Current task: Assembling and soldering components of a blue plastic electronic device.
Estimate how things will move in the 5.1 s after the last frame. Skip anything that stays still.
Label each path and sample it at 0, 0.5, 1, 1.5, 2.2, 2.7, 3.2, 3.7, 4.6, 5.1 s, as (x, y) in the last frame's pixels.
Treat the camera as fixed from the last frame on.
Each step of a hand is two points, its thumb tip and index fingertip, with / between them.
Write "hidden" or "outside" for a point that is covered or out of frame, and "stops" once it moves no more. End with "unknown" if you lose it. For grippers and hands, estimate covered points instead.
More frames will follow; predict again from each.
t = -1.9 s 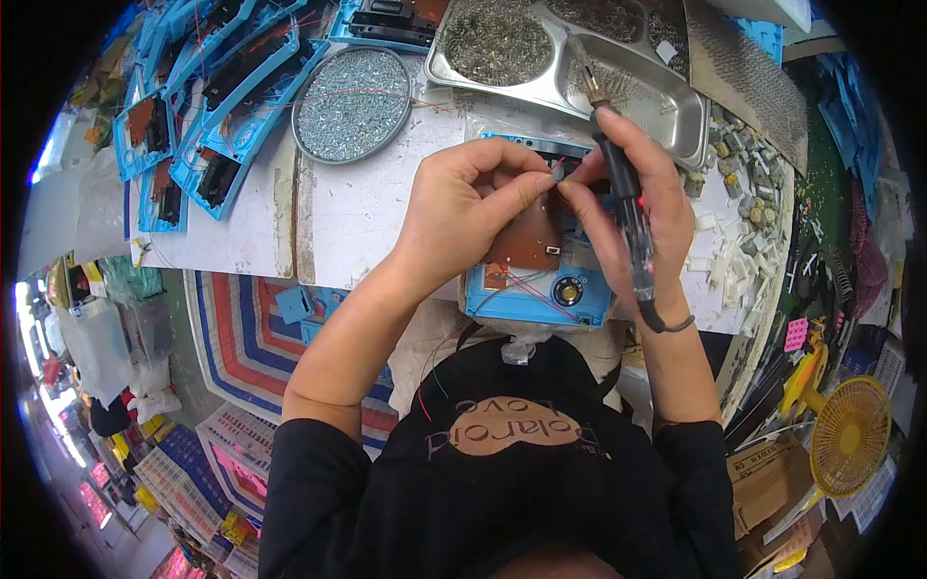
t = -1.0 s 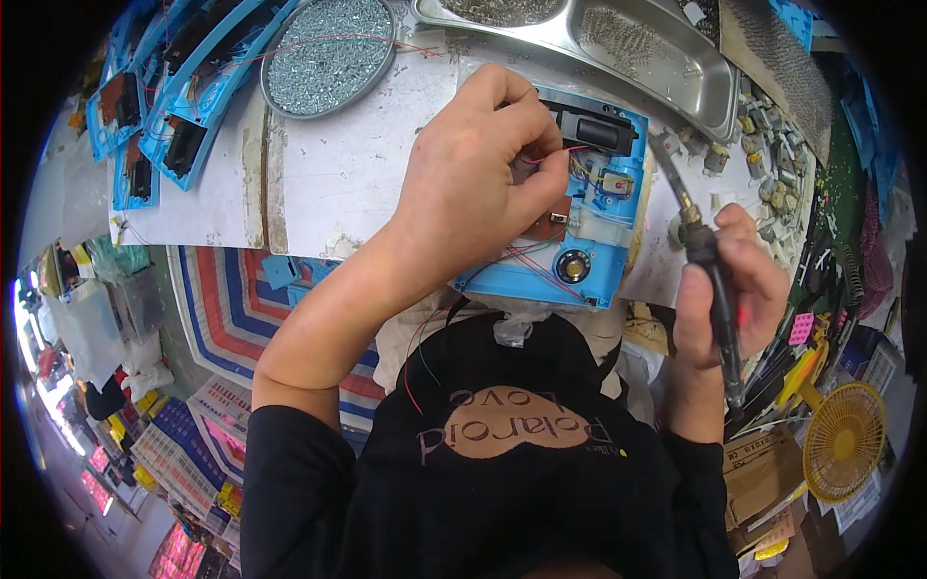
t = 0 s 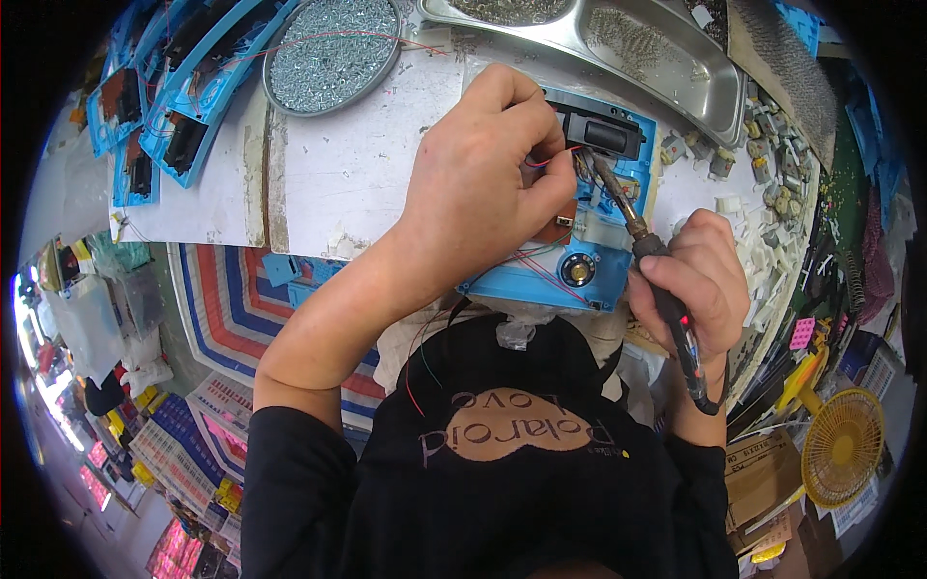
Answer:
black soldering iron: (655, 261) (666, 264) (662, 250) (657, 246) (707, 274) (712, 274) (728, 272) (769, 276) (750, 272) (744, 277)
left hand: (554, 154)/(544, 147) (553, 157)/(543, 150) (554, 155)/(544, 144) (560, 154)/(548, 141) (558, 156)/(547, 148) (555, 156)/(545, 145) (552, 150)/(547, 146) (599, 188)/(605, 176) (604, 192)/(618, 183) (602, 188)/(618, 180)
right hand: (630, 262)/(651, 257) (638, 272)/(665, 260) (635, 258)/(656, 241) (634, 255)/(658, 236) (668, 279)/(700, 266) (668, 280)/(702, 265) (680, 281)/(715, 265) (707, 282)/(741, 269) (670, 285)/(700, 271) (668, 287)/(696, 276)

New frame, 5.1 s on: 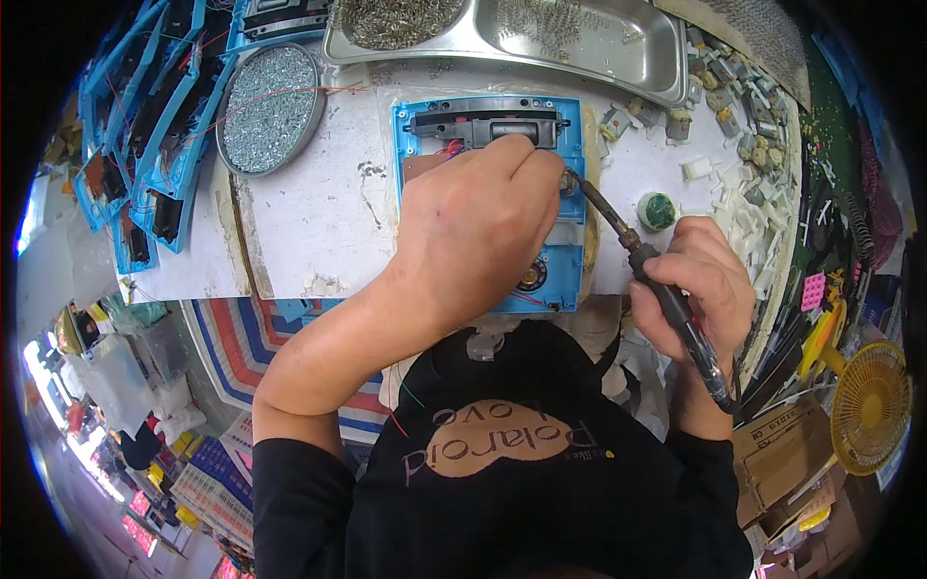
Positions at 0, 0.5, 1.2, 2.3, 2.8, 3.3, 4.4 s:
black soldering iron: (649, 266) (703, 277) (875, 352) (868, 238) (868, 238) (868, 238) (871, 315)
left hand: (541, 184)/(553, 173) (541, 187)/(553, 176) (517, 180)/(525, 171) (541, 185)/(554, 171) (496, 230)/(500, 208) (523, 230)/(532, 209) (548, 216)/(550, 208)
right hand: (632, 274)/(653, 259) (677, 280)/(707, 260) (871, 345)/(876, 344) (638, 224)/(646, 193) (584, 189)/(597, 176) (595, 229)/(601, 201) (867, 368)/(869, 336)

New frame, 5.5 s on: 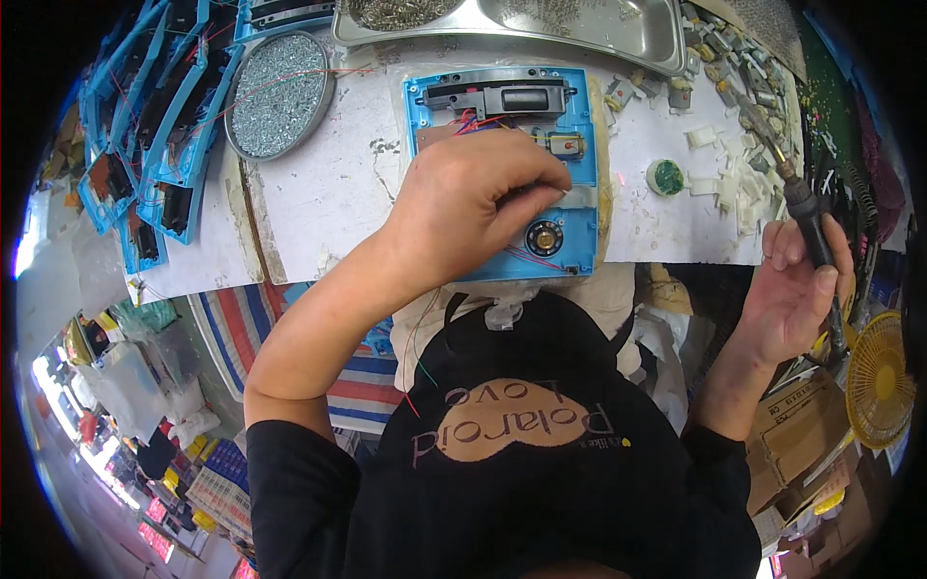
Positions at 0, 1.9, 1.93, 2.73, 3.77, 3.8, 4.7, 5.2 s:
black soldering iron: (804, 210) (649, 277) (648, 277) (690, 284) (684, 284) (684, 284) (653, 279) (684, 287)
left hand: (543, 192)/(549, 179) (529, 221)/(536, 213) stops
right hand: (834, 285)/(822, 212) (667, 309)/(667, 276) (667, 309)/(666, 276) (712, 328)/(710, 283) (700, 325)/(702, 284) (700, 325)/(701, 285) (669, 320)/(670, 279) (698, 325)/(700, 282)

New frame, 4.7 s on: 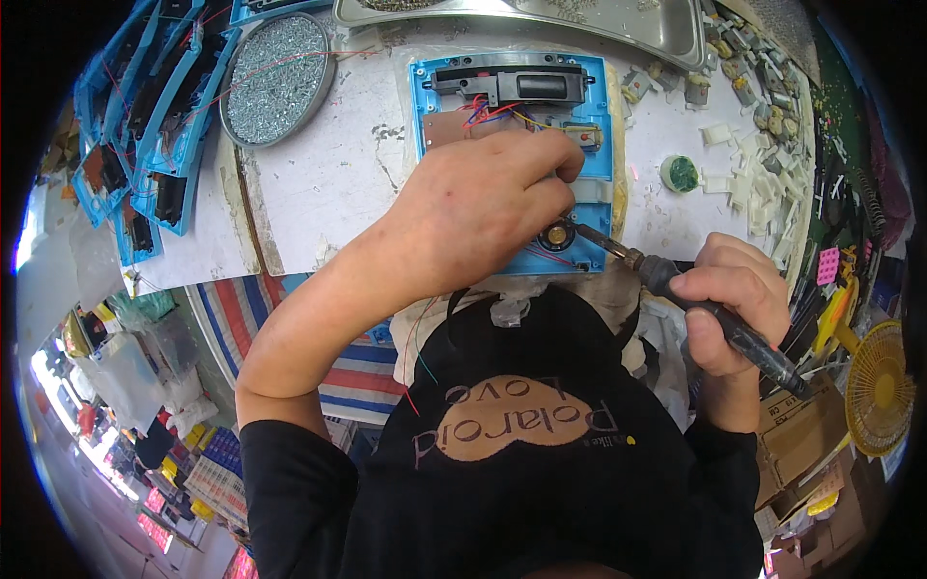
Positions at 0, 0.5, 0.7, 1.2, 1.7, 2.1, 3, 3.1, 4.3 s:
black soldering iron: (669, 281) (699, 289) (704, 289) (731, 291) (892, 356) (865, 231) hidden hidden hidden
left hand: (542, 216)/(555, 200) (542, 213)/(553, 203) (543, 212)/(554, 202) (537, 251)/(560, 234) (514, 249)/(512, 233) (446, 203)/(430, 191) (531, 173)/(568, 139) (533, 175)/(571, 139) (473, 174)/(474, 157)
right hand: (683, 323)/(685, 280) (712, 329)/(716, 285) (717, 331)/(720, 286) (748, 329)/(751, 283) (898, 382)/(898, 370) (883, 268)/(874, 248) (597, 140)/(625, 141) (603, 141)/(624, 137) (641, 250)/(656, 239)

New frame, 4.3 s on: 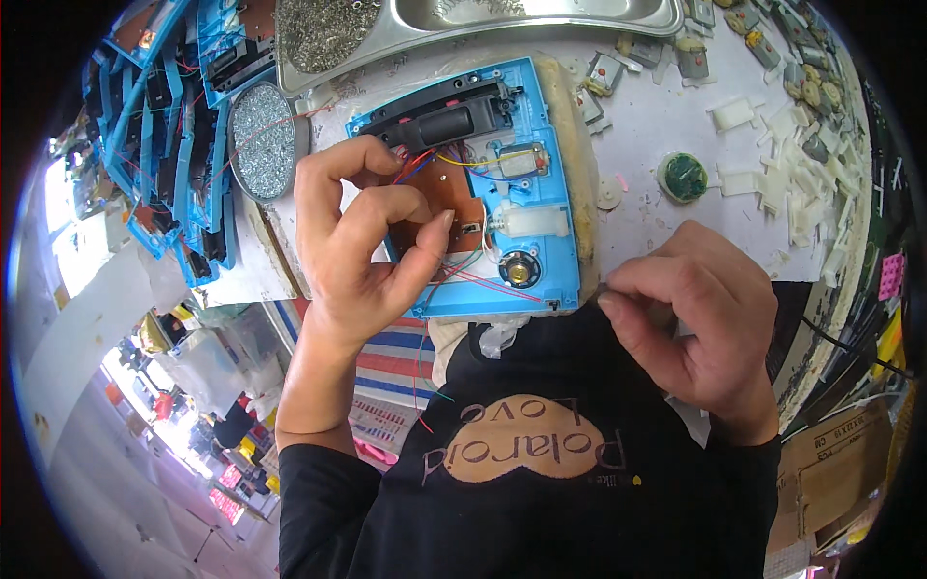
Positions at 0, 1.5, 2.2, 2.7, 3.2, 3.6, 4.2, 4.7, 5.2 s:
blue plastic back cover: hidden hidden hidden hidden hidden hidden (394, 185) (446, 206) (458, 204)
left hand: (434, 215)/(417, 207) (476, 208)/(470, 187) (503, 139)/(499, 117) (490, 155)/(463, 124) (491, 155)/(467, 124) (360, 124)/(410, 99) (442, 274)/(358, 154) (453, 269)/(376, 183) (448, 272)/(411, 207)
right hand: (612, 289)/(622, 280) (605, 323)/(616, 315) (539, 168)/(557, 151) unknown

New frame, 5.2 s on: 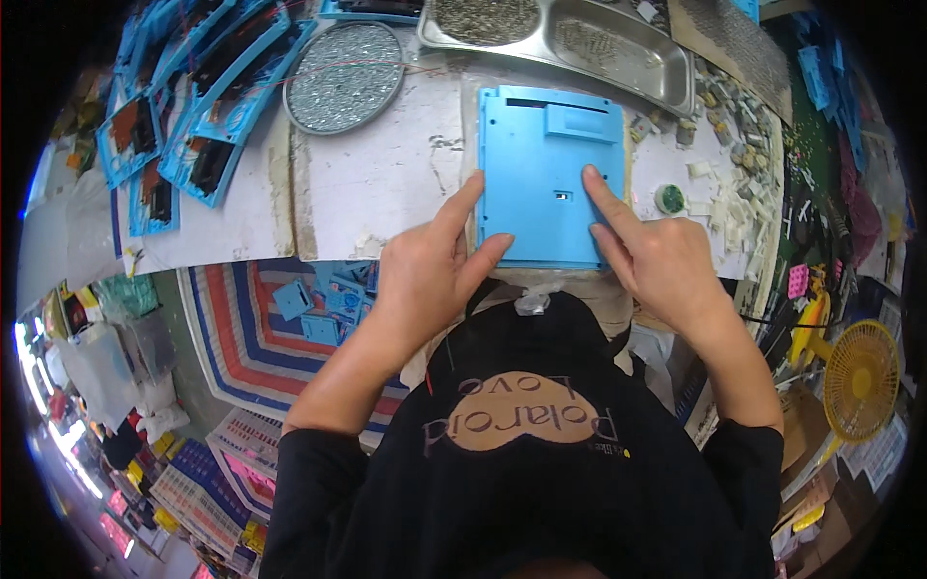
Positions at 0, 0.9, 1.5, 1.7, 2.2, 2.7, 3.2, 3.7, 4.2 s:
small silver screw: hidden hidden (485, 114) (497, 121) (505, 147) (497, 124) hidden hidden hidden
small silver screw: hidden hidden (631, 154) (619, 141) (508, 149) (623, 103) (606, 99) (650, 112) hidden
left hand: (498, 241)/(476, 180) (338, 93)/(331, 90) (480, 125)/(472, 119) (492, 129)/(483, 123) (492, 139)/(522, 154) (486, 132)/(488, 120) (457, 144)/(462, 115) (497, 144)/(512, 120) (596, 297)/(622, 284)
right hand: (599, 232)/(587, 169) (362, 60)/(352, 31) (637, 161)/(644, 152) (623, 153)/(631, 140) (515, 164)/(519, 147) (631, 110)/(639, 104) (619, 107)/(627, 97) (649, 125)/(648, 114) (623, 295)/(617, 286)

